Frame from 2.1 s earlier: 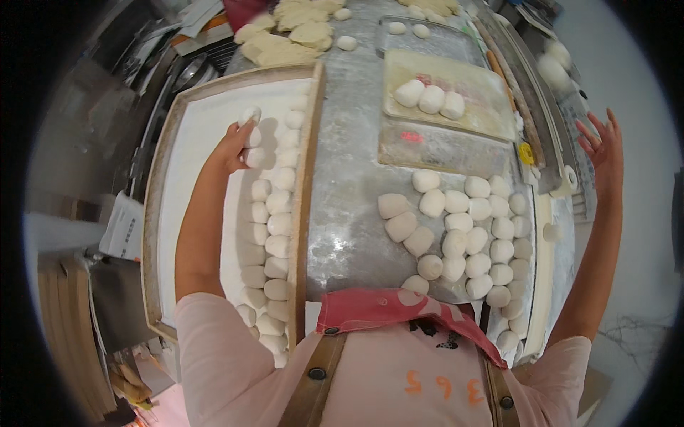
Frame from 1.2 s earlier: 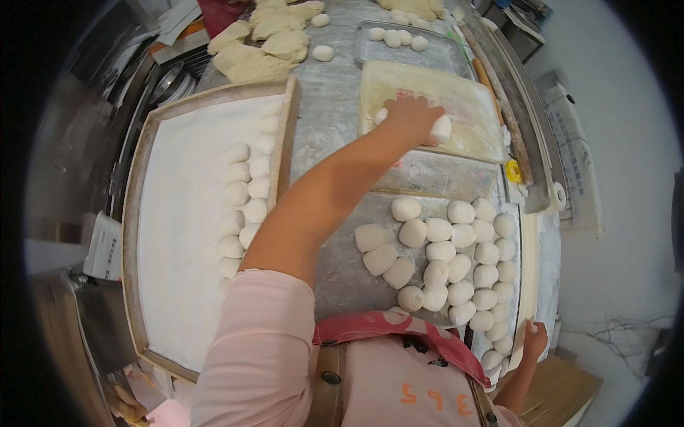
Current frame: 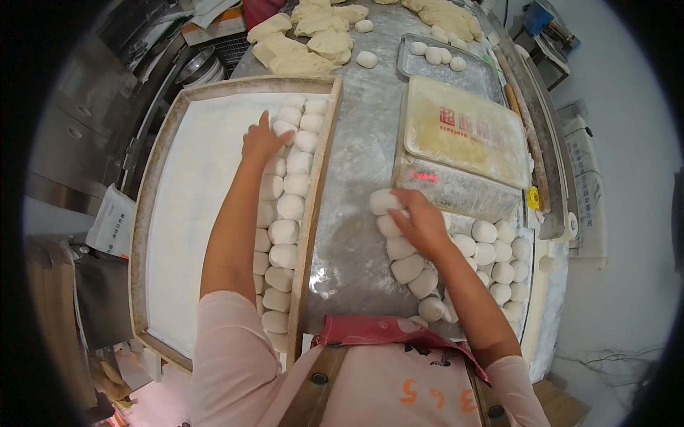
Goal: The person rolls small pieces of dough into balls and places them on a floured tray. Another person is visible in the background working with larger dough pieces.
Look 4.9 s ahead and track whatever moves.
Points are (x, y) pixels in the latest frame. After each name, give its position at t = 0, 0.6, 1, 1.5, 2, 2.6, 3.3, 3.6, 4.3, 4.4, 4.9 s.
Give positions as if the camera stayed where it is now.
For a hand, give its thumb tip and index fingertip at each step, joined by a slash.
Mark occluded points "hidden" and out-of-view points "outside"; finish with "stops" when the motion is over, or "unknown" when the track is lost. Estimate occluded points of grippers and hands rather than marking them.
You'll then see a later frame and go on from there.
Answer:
pair of white dough balls: (387, 212) (391, 213) (381, 219) (363, 227) (345, 238) (213, 353) hidden hidden (216, 364) stops
white dough ball: (401, 247) (401, 247) (401, 247) (390, 256) (345, 205) (207, 333) hidden hidden (218, 348) (218, 348) hidden
white dough ball: (407, 268) (407, 268) (407, 268) (407, 268) (407, 268) (407, 268) (407, 268) (392, 267) (393, 254) (381, 229) (208, 263)
pair of white dough balls: hidden hidden (529, 359) (539, 293) (416, 228) (384, 234) (384, 234) (381, 234) (363, 238) (365, 236) (219, 284)
pair of white dough balls: hidden hidden hidden hidden hidden hidden (534, 327) (531, 315) (481, 240) (427, 249) (402, 253)
left hand: (289, 133)/(265, 115) (339, 191)/(353, 160) (367, 231)/(397, 214) (365, 259)/(394, 238) (338, 206)/(329, 186) (208, 339)/(188, 330) (305, 270)/(309, 231) (370, 272)/(400, 248) (383, 264)/(397, 234) (379, 238)/(376, 207) (213, 266)/(206, 250)
right hand: (398, 212)/(399, 191) (542, 370)/(552, 371) (527, 355)/(541, 354) (535, 298)/(550, 284) (417, 231)/(422, 206) (549, 309)/(562, 300) (532, 325)/(535, 325) (526, 317)/(547, 301) (476, 247)/(486, 222) (427, 252)/(431, 228) (538, 320)/(555, 314)

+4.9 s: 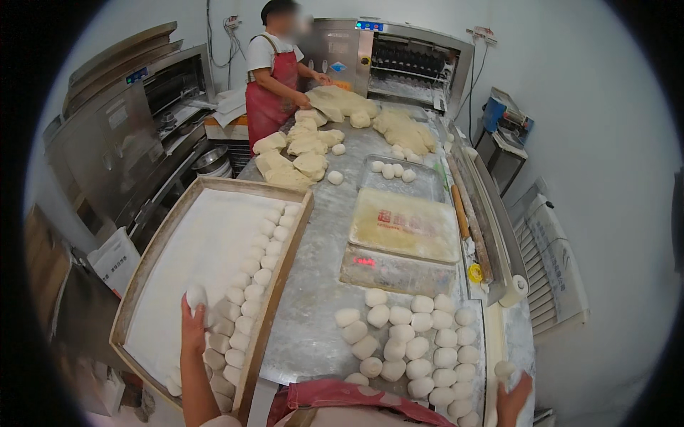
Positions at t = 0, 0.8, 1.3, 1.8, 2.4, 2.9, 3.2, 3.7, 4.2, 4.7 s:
white dough ball: (196, 297) (199, 320) (207, 317) (207, 317) (207, 317) hidden hidden hidden hidden hidden
pair of white dough balls: (199, 317) (192, 342) (198, 340) (198, 340) (198, 340) hidden hidden hidden hidden hidden
white dough ball: (375, 298) (375, 298) (375, 298) (375, 298) (375, 298) (375, 298) (375, 298) (380, 296) (343, 317) (339, 307)
white dough ball: (378, 315) (378, 315) (378, 315) (378, 315) (378, 315) (378, 315) (378, 315) (378, 313) (343, 336) (349, 328)
left hand: (199, 303)/(196, 293) (204, 330)/(187, 318) (264, 318)/(256, 296) (336, 338)/(358, 308) (340, 345)/(367, 329) (340, 337)/(359, 328) (345, 317)/(367, 311) (378, 325)/(386, 297) (328, 347)/(352, 322) (335, 330)/(361, 316)
right hand: (505, 384)/(523, 374) (497, 392)/(514, 379) (489, 353)/(499, 338) (505, 327)/(508, 315) (498, 399)/(521, 388) (500, 376)/(511, 372) (498, 369)/(517, 349) (551, 288)/(547, 267) (520, 393)/(520, 390) (502, 403)/(515, 398)

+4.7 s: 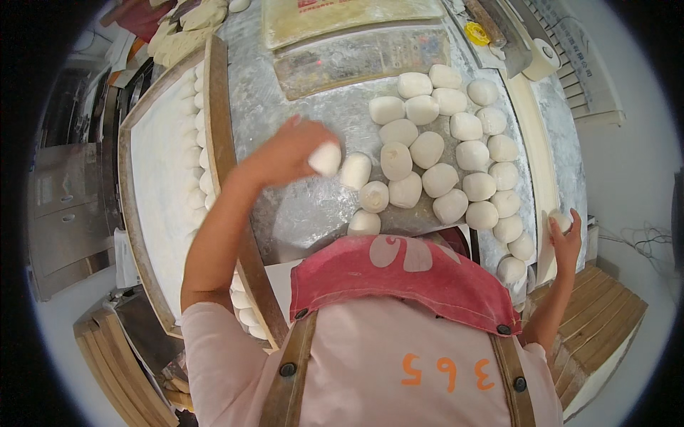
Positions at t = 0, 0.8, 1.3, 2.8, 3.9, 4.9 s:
white dough ball: (355, 171) (358, 175) (305, 155) (301, 164) (269, 54) (337, 12)
white dough ball: (301, 137) (325, 153) hidden (275, 145) (275, 99) (284, 18)
white dough ball: (325, 158) (341, 163) hidden hidden (272, 80) (308, 16)
pair of white dough balls: (560, 222) (552, 172) (433, 102) (333, 174) stops
left hand: (313, 168)/(335, 135) (350, 190)/(371, 163) (303, 170)/(318, 139) (306, 184)/(321, 140) (274, 70)/(262, 45) (315, 186)/(334, 154)
right hand: (555, 219)/(568, 211) (546, 179)/(565, 153) (427, 105)/(433, 73) (550, 190)/(561, 177) (320, 155)/(310, 129) (553, 217)/(560, 214)

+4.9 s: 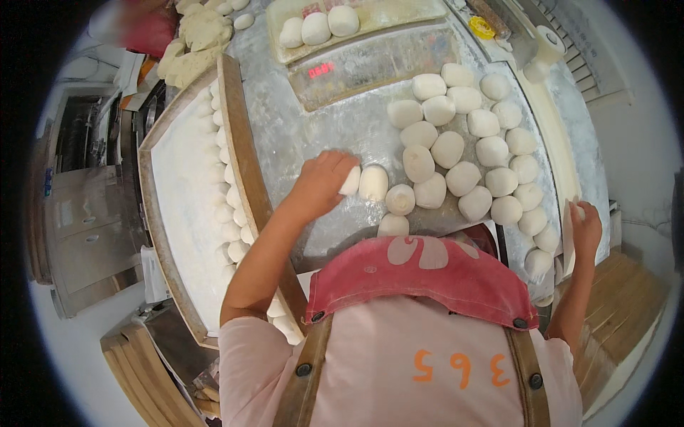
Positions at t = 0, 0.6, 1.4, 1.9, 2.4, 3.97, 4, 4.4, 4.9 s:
white dough ball: (343, 20) (343, 20) (343, 20) (343, 20) (343, 20) (205, 211) (209, 209) hidden hidden
pair of white dough balls: (361, 181) (355, 178) (319, 155) (259, 85) (327, 4) (333, 2) (333, 2) (333, 2) (338, 6)
white dough ball: hidden (554, 129) (357, 156) stops
white dough ball: (578, 211) (559, 142) (379, 170) stops
pair of white dough balls: hidden hidden hidden hidden (578, 227) (330, 134) stops
pair of white dough balls: hidden hidden hidden hidden hidden (582, 209) (582, 213) (576, 191) (561, 139)
left hand: (342, 193)/(357, 161) (357, 196)/(364, 162) (327, 177)/(322, 136) (259, 83)/(257, 73) (326, 10)/outside (207, 209)/(193, 210) (214, 211)/(199, 213) (203, 170)/(180, 167) (341, 15)/outside
right hand: (575, 206)/(582, 202) (552, 138)/(560, 116) (411, 141)/(406, 116) (578, 235)/(590, 225) (576, 219)/(582, 223) (587, 209)/(602, 196) (583, 215)/(598, 202) (573, 187)/(579, 189) (560, 148)/(573, 121)

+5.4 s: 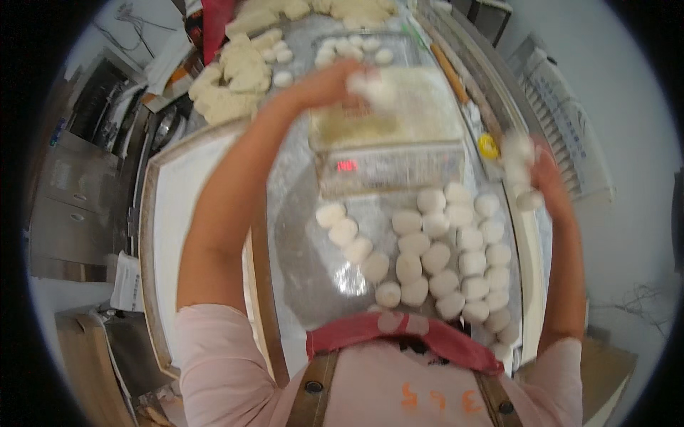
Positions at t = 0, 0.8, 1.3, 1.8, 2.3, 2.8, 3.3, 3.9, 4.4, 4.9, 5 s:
white dough ball: (358, 250) (358, 250) (353, 253) (313, 237) (313, 237) (313, 237) (314, 241) (306, 253) (300, 255) hidden hidden
white dough ball: (374, 267) (374, 267) (374, 267) (374, 267) (310, 98) hidden hidden hidden hidden hidden hidden
pair of white dough balls: (337, 223) (335, 234) (329, 235) hidden hidden hidden hidden hidden hidden hidden hidden
pair of white dough balls: hidden hidden (540, 295) (535, 250) (407, 227) (336, 260) (338, 261) (342, 267) (306, 221) (198, 191) (198, 200)
pair of white dough balls: hidden hidden hidden hidden hidden hidden hidden (532, 238) (496, 201) (366, 215) (366, 215)
left hand: (361, 100)/(371, 73) (329, 251)/(350, 226) (339, 260)/(361, 238) (345, 222)/(359, 184) (287, 133)/(272, 104) (316, 255)/(319, 223) (321, 268)/(343, 242) (340, 284)/(355, 253) (313, 227)/(301, 202) (205, 196)/(187, 188) (207, 204)/(188, 196)
right hand: (528, 165)/(528, 143) (539, 331)/(554, 316) (535, 292)/(544, 292) (532, 256)/(545, 236) (402, 235)/(405, 205) (451, 245)/(449, 223) (540, 320)/(559, 311) (527, 238)/(544, 208) (507, 203)/(515, 181) (399, 212)/(394, 188) (450, 221)/(450, 198)

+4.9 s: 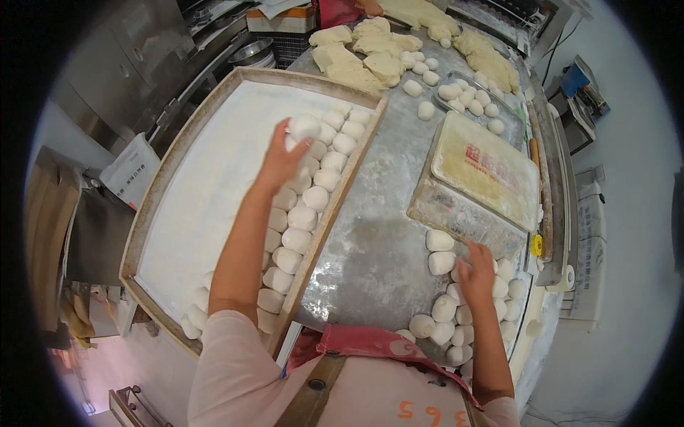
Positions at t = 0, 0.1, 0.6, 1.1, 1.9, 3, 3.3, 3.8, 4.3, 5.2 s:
pair of white dough balls: (302, 130) (287, 136) (310, 145) hidden hidden hidden hidden hidden hidden hidden
pair of white dough balls: (440, 251) (440, 251) (440, 251) (438, 253) (414, 247) (453, 280) (486, 222) hidden hidden hidden
pair of white dough balls: hidden hidden hidden (484, 274) (484, 274) (484, 274) (484, 274) (482, 276) (414, 256) hidden
pair of white dough balls: hidden hidden hidden hidden hidden (507, 388) (508, 386) (524, 348) (455, 277) (456, 289)
left hand: (307, 140)/(289, 119) (293, 147)/(277, 126) (312, 159)/(306, 130) (431, 268)/(449, 247) (403, 260)/(422, 244) (429, 290)/(449, 290) (467, 216)/(485, 206) (465, 289)/(486, 276) (402, 269)/(418, 251) (441, 292)/(475, 291)
right hand: (462, 262)/(469, 242) (491, 290)/(502, 273) (501, 406)/(511, 407) (510, 383)/(522, 378) (551, 318)/(556, 304) (507, 384)/(514, 384) (507, 384)/(516, 382) (521, 352)/(535, 343) (463, 278)/(467, 262) (501, 395)/(513, 393)

